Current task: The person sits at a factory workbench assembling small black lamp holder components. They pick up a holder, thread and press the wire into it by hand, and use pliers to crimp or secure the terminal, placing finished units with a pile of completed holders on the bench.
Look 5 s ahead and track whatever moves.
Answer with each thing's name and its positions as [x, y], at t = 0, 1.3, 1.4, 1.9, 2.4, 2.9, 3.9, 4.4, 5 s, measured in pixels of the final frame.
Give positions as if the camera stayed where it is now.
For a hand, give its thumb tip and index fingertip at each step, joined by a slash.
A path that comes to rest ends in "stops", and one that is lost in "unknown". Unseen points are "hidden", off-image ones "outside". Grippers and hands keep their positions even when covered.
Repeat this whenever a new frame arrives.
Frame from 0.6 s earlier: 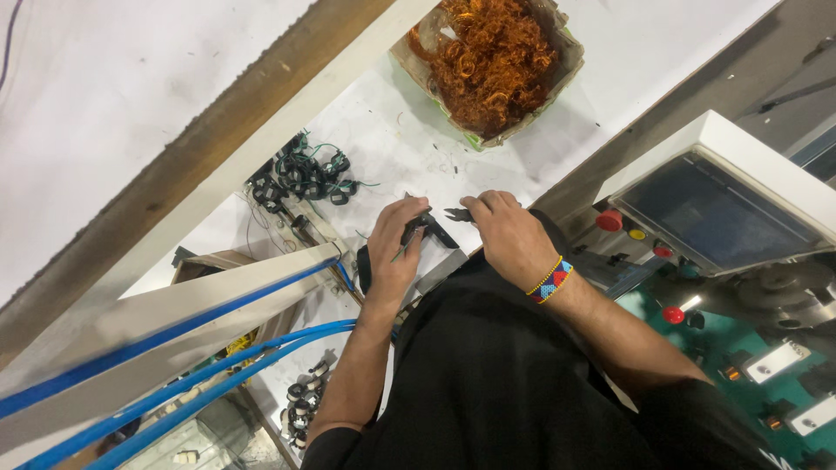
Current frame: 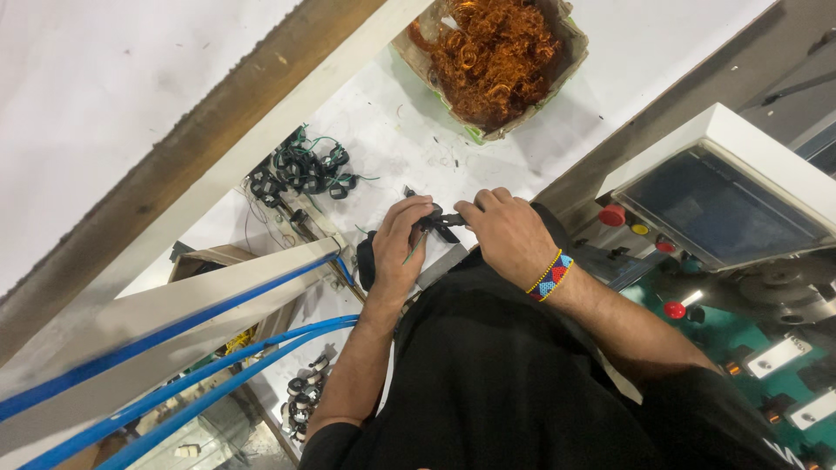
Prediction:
small dark pliers: [457, 219] [456, 213] [455, 215] [459, 223] [479, 171] [461, 205] [451, 211] [509, 164] [479, 192]
black lamp holder with green wire: [428, 217] [426, 213] [425, 215] [432, 222] [411, 211] [421, 214] [425, 217] [407, 207] [335, 194]
left hand: [420, 229]/[429, 207] [430, 220]/[425, 196] [429, 223]/[427, 198] [425, 231]/[438, 207] [419, 219]/[411, 196] [421, 224]/[425, 197] [423, 224]/[426, 198] [411, 208]/[408, 185] [351, 190]/[333, 173]
right hand: [481, 225]/[461, 206] [467, 220]/[454, 199] [463, 226]/[455, 203] [469, 229]/[470, 221] [474, 187]/[472, 177] [472, 211]/[469, 204] [473, 216]/[472, 211] [488, 170]/[496, 169] [477, 202]/[477, 191]

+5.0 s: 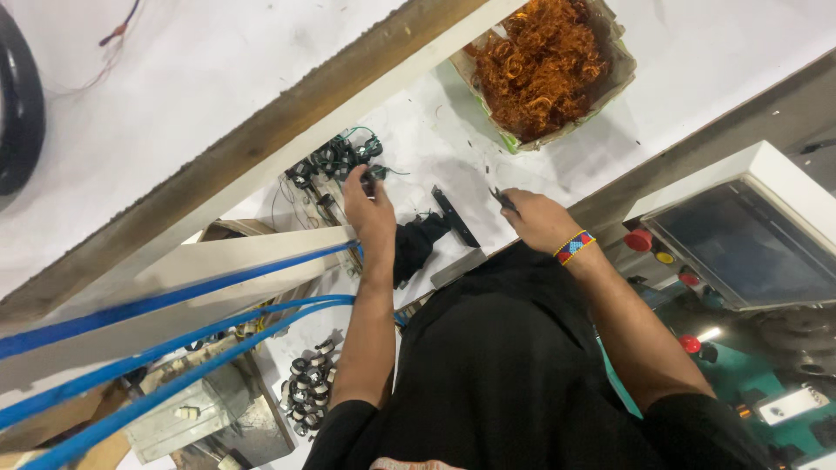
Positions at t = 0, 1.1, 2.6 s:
small dark pliers: [507, 202] [496, 231] [493, 225]
black lamp holder with green wire: hidden [438, 199] [469, 222]
left hand: [382, 183]/[367, 165] [422, 195]/[425, 189] [460, 235]/[467, 203]
right hand: [504, 211]/[504, 201] [492, 242]/[486, 236] [512, 236]/[502, 208]

